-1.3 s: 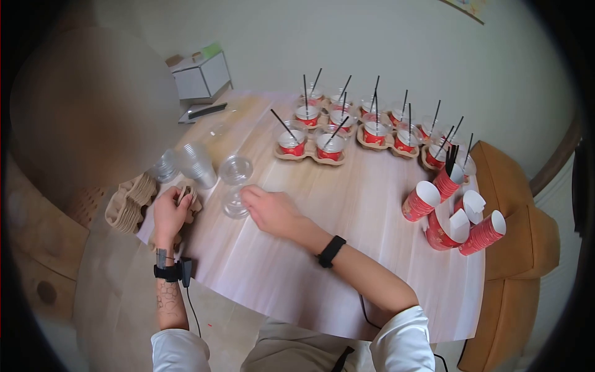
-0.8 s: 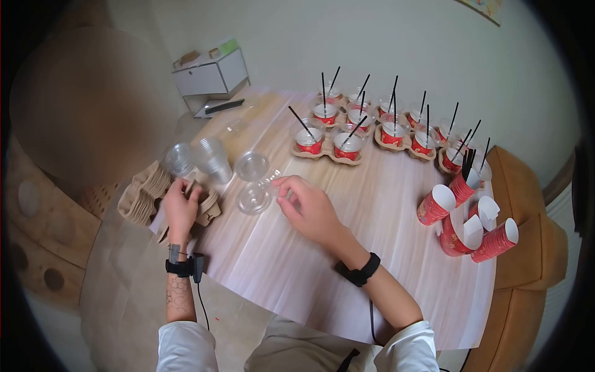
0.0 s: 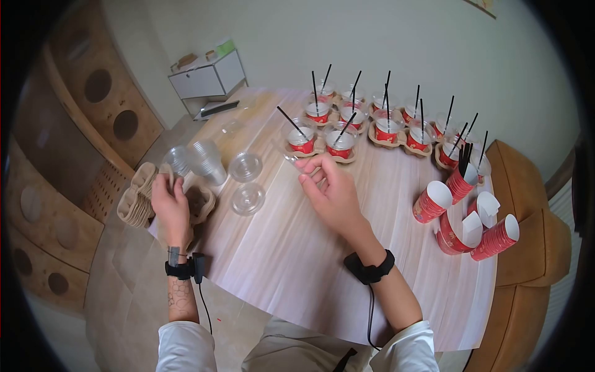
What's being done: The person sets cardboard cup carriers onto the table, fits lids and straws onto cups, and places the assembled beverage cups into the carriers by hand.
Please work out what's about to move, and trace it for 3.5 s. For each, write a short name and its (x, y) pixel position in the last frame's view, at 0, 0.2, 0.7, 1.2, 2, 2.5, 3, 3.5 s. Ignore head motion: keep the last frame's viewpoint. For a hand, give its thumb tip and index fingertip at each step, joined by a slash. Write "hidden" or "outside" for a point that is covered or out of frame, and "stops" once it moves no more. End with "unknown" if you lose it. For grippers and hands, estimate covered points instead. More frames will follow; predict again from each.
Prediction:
clear plastic lid: (284, 152) (303, 136) (436, 115) (426, 122) (388, 141) (385, 138) (412, 127) (378, 149)
brown cardboard two-cup carrier: (172, 193) (162, 172) (347, 190) (352, 200) stops
clear plastic cup: (205, 155) (205, 155) (205, 155) (205, 155) (202, 156) (189, 142) (335, 144) (356, 150)
left hand: (180, 182)/(174, 181) (175, 165)/(170, 168) (375, 216)/(382, 208) (367, 190)/(361, 181) (210, 156)/(213, 156) (196, 137)/(191, 140) (342, 144)/(328, 134) (363, 176)/(340, 118)
right hand: (303, 177)/(311, 170) (325, 157)/(332, 153) (470, 129)/(472, 125) (456, 130)/(460, 113) (407, 134)/(405, 123) (400, 138)/(398, 127) (429, 138)/(427, 115) (395, 156)/(381, 131)

